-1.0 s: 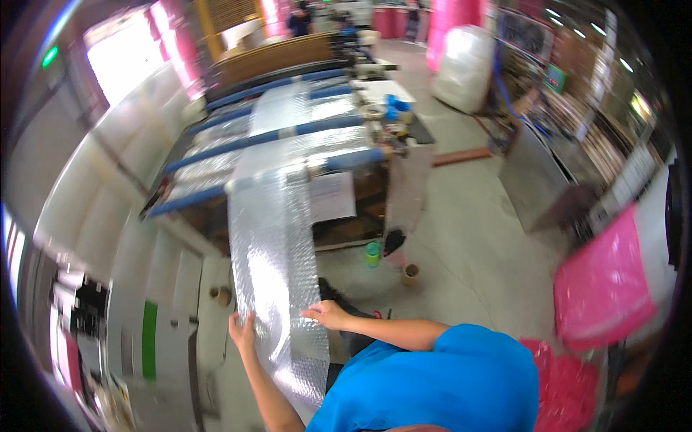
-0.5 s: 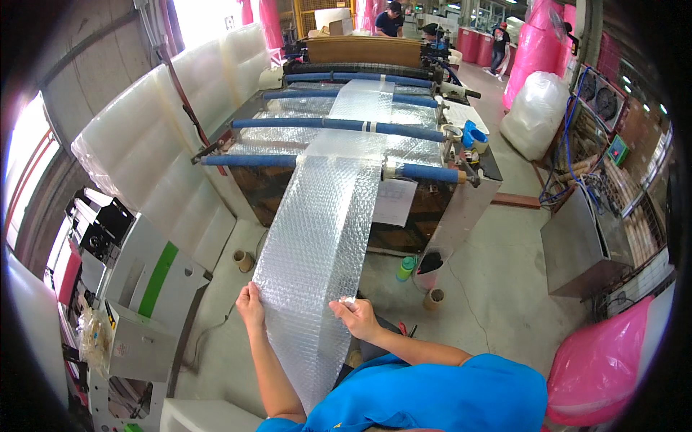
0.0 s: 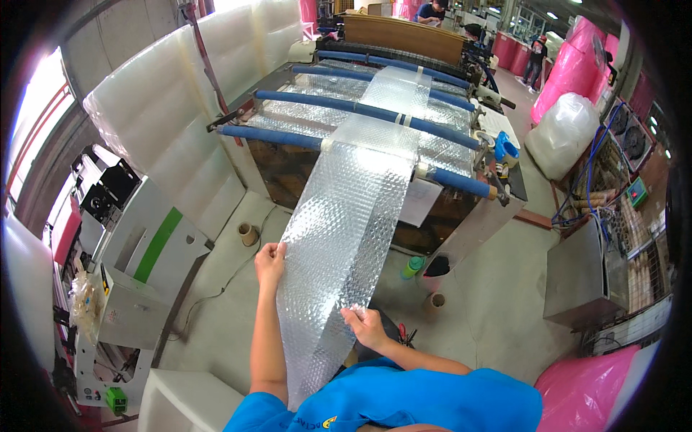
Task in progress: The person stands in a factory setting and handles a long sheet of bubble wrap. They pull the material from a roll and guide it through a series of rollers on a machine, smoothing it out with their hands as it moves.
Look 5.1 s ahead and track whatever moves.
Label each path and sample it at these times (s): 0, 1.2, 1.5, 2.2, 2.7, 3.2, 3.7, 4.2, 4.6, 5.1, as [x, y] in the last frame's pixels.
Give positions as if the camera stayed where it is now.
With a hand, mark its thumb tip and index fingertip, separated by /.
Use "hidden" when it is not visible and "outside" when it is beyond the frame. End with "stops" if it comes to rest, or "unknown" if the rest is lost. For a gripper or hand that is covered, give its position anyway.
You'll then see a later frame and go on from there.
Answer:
long clear bubble wrap sheet: [342, 227] [356, 206] [351, 211] [345, 241] [350, 216] [352, 208] [355, 206] [355, 201] [345, 222] [336, 236]
left hand: [284, 244]/[281, 249] [317, 178]/[314, 186] [322, 197]/[307, 199] [315, 264]/[285, 248] [324, 273]/[293, 259] [328, 271]/[298, 257] [330, 264]/[301, 250] [340, 208]/[310, 198] [312, 270]/[288, 260] [288, 264]/[267, 254]
right hand: [346, 311]/[349, 322] [380, 228]/[376, 239] [380, 229]/[376, 238] [361, 278]/[359, 288] [362, 275]/[363, 285] [364, 274]/[364, 281] [366, 272]/[367, 283] [386, 211]/[385, 221] [363, 269]/[363, 278] [360, 267]/[359, 278]

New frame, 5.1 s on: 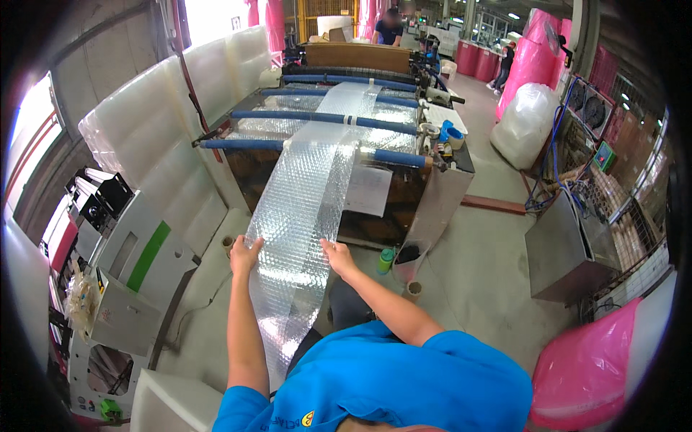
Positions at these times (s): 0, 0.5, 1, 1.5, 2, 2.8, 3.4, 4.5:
long clear bubble wrap sheet: [299, 216] [304, 209] [313, 199] [315, 195] [318, 187] [311, 204] [311, 208] [319, 203]
left hand: [261, 242]/[243, 238] [268, 246]/[252, 244] [279, 251]/[265, 254] [280, 257]/[269, 260] [294, 198]/[280, 199] [273, 258]/[263, 258] [274, 255]/[264, 262] [283, 253]/[277, 263]
right hand: [322, 241]/[323, 253] [326, 244]/[330, 257] [331, 250]/[332, 260] [333, 257]/[333, 266] [344, 202]/[340, 207] [326, 262]/[329, 272] [327, 261]/[329, 273] [335, 256]/[337, 268]

